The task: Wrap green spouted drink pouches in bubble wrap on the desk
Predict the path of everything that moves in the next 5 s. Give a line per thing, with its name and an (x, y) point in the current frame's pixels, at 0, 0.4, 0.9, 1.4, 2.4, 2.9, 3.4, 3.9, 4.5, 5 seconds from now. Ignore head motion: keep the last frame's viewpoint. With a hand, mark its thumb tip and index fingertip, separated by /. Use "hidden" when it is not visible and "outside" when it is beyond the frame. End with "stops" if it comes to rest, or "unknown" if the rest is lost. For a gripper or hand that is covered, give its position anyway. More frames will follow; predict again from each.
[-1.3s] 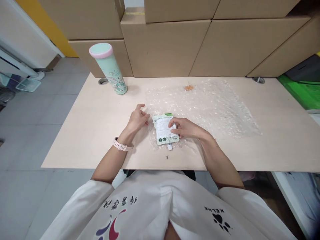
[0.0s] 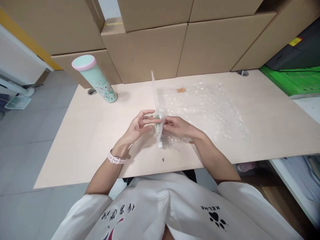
green and white spouted drink pouch: (159, 128) (157, 127) (158, 127) (159, 131) (164, 125) (165, 124) (166, 128) (167, 128) (163, 127) (162, 125)
clear bubble wrap sheet: (196, 113) (186, 113) (186, 115) (188, 117) (179, 117) (178, 116) (174, 116) (173, 116) (166, 114) (163, 109)
left hand: (154, 127)/(155, 114) (165, 135)/(173, 130) (163, 137)/(173, 141) (151, 124)/(149, 115) (159, 127)/(157, 116) (168, 135)/(164, 118) (168, 141)/(176, 132) (172, 142)/(175, 136) (169, 139)/(173, 134) (170, 139)/(172, 132)
right hand: (163, 128)/(160, 129) (171, 122)/(168, 124) (169, 120)/(168, 119) (172, 124)/(168, 128) (173, 123)/(174, 125) (169, 128)/(168, 129) (184, 122)/(186, 127) (179, 117)/(183, 122) (172, 121)/(175, 108) (166, 117)/(169, 117)

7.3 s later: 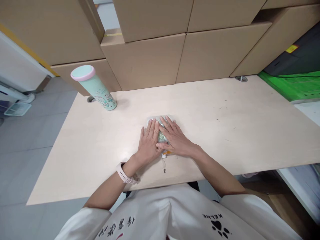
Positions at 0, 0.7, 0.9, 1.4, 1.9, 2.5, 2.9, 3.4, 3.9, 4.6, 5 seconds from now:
green and white spouted drink pouch: (162, 137) (165, 135) (167, 137) (176, 137) (169, 139) (165, 132) (167, 132) (145, 136) (145, 136) (152, 130) (155, 143)
clear bubble wrap sheet: (162, 135) (169, 130) (181, 115) (194, 115) (190, 129) (193, 117) (195, 118) (186, 118) (185, 120) (192, 120) (193, 119)
left hand: (167, 142)/(159, 121) (158, 133)/(156, 121) (148, 126)/(154, 120) (174, 156)/(168, 126) (164, 144)/(157, 120) (155, 139)/(158, 128) (156, 132)/(154, 125) (135, 123)/(132, 117) (137, 126)/(137, 120) (138, 130)/(139, 121) (140, 129)/(140, 121)
right hand: (156, 144)/(155, 122) (179, 121)/(178, 127) (185, 123)/(181, 129) (227, 107)/(215, 107) (218, 122)/(194, 115) (236, 110)/(231, 111) (176, 126)/(177, 133) (151, 159)/(147, 134) (153, 140)/(152, 127) (157, 131)/(157, 127) (160, 143)/(157, 138)

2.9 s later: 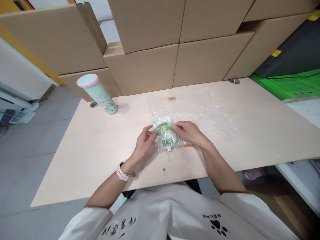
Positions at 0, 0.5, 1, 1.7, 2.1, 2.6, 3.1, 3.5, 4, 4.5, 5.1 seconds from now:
green and white spouted drink pouch: (166, 133) (145, 137) (145, 137) (151, 130) (154, 143) (157, 141) (161, 141) (163, 141) (163, 140) (162, 140) (155, 137)
clear bubble wrap sheet: (191, 119) (183, 119) (182, 121) (189, 121) (189, 120) (190, 119) (190, 120) (189, 119) (190, 119) (192, 119) (191, 125)
left hand: (155, 133)/(153, 126) (135, 125)/(132, 120) (137, 128)/(137, 122) (138, 131)/(139, 123) (140, 131)/(140, 123) (141, 132)/(141, 124) (143, 136)/(142, 123) (144, 133)/(142, 137) (151, 136)/(148, 136) (152, 138)/(149, 133) (157, 133)/(155, 129)
right hand: (173, 126)/(175, 134) (151, 158)/(147, 134) (152, 140)/(151, 128) (155, 131)/(156, 127) (158, 143)/(156, 138) (161, 142)/(160, 138) (169, 141)/(163, 124) (172, 138)/(164, 128) (166, 143)/(159, 137) (165, 143)/(160, 138) (164, 127)/(155, 133)

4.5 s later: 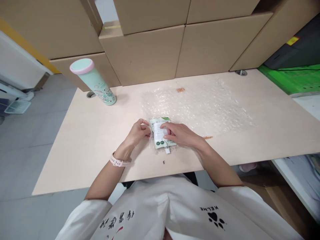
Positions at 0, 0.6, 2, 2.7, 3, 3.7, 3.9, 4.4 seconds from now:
green and white spouted drink pouch: (162, 133) (156, 130) (162, 125) (159, 126) (158, 125) (162, 129) (166, 127) (167, 126)
clear bubble wrap sheet: (195, 112) (195, 118) (187, 111) (168, 116) (168, 115) (167, 113) stops
left hand: (153, 131)/(149, 125) (158, 126)/(156, 121) (154, 126)/(148, 114) (169, 140)/(175, 132) (174, 148)/(175, 131) (151, 125)/(146, 116) (165, 135)/(165, 123) (170, 141)/(174, 125)
right hand: (166, 136)/(161, 131) (166, 119)/(156, 125) (170, 126)/(167, 124) (174, 123)/(171, 124) (172, 125)/(167, 125) (168, 127)/(165, 131) (168, 134)/(165, 137) (180, 123)/(178, 125)

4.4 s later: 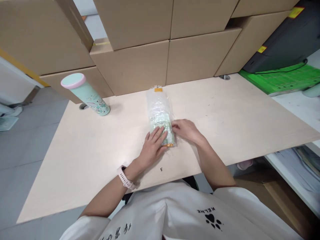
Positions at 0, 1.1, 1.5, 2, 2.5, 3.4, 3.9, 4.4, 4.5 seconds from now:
green and white spouted drink pouch: (162, 132) (160, 130) (167, 134) (158, 143) (155, 132) (154, 130) (157, 129) (159, 133) (163, 132)
clear bubble wrap sheet: (161, 118) (158, 117) (158, 116) (157, 143) (155, 132) (153, 129) (157, 127) (168, 104) (170, 110)
left hand: (166, 147)/(168, 131) (167, 146)/(162, 142) (141, 130)/(142, 116) (142, 137)/(147, 121) (154, 133)/(150, 123) (163, 142)/(154, 122) (157, 137)/(151, 122) (142, 128)/(135, 120) (144, 130)/(139, 121)
right hand: (174, 128)/(173, 131) (162, 128)/(164, 127) (170, 132)/(165, 124) (164, 143)/(159, 135) (160, 127)/(164, 120) (156, 133)/(153, 119) (164, 123)/(166, 128) (200, 103)/(198, 104) (202, 103)/(204, 99)

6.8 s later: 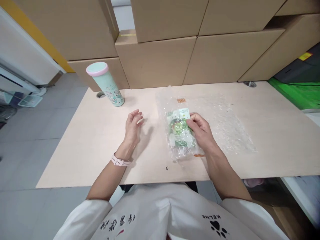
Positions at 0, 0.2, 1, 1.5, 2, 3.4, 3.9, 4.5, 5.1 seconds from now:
green and white spouted drink pouch: (181, 129) (170, 139) (173, 143) (194, 124) (172, 136) (178, 142) (174, 142) (164, 140) (167, 143)
clear bubble wrap sheet: (202, 124) (198, 128) (198, 131) (212, 122) (210, 123) (211, 123) (209, 122) (196, 129) (196, 129)
left hand: (141, 115)/(139, 112) (144, 115)/(149, 117) (157, 130)/(159, 113) (161, 135)/(160, 130) (159, 135)/(159, 118) (161, 135)/(161, 124) (168, 140)/(159, 123) (173, 150)/(179, 146) (159, 133)/(157, 124)
right hand: (187, 120)/(191, 126) (177, 126)/(182, 132) (170, 131)/(177, 134) (196, 115)/(204, 119) (175, 126)/(181, 129) (187, 134)/(190, 137) (180, 134)/(180, 135) (175, 132)/(174, 134) (174, 132)/(174, 134)

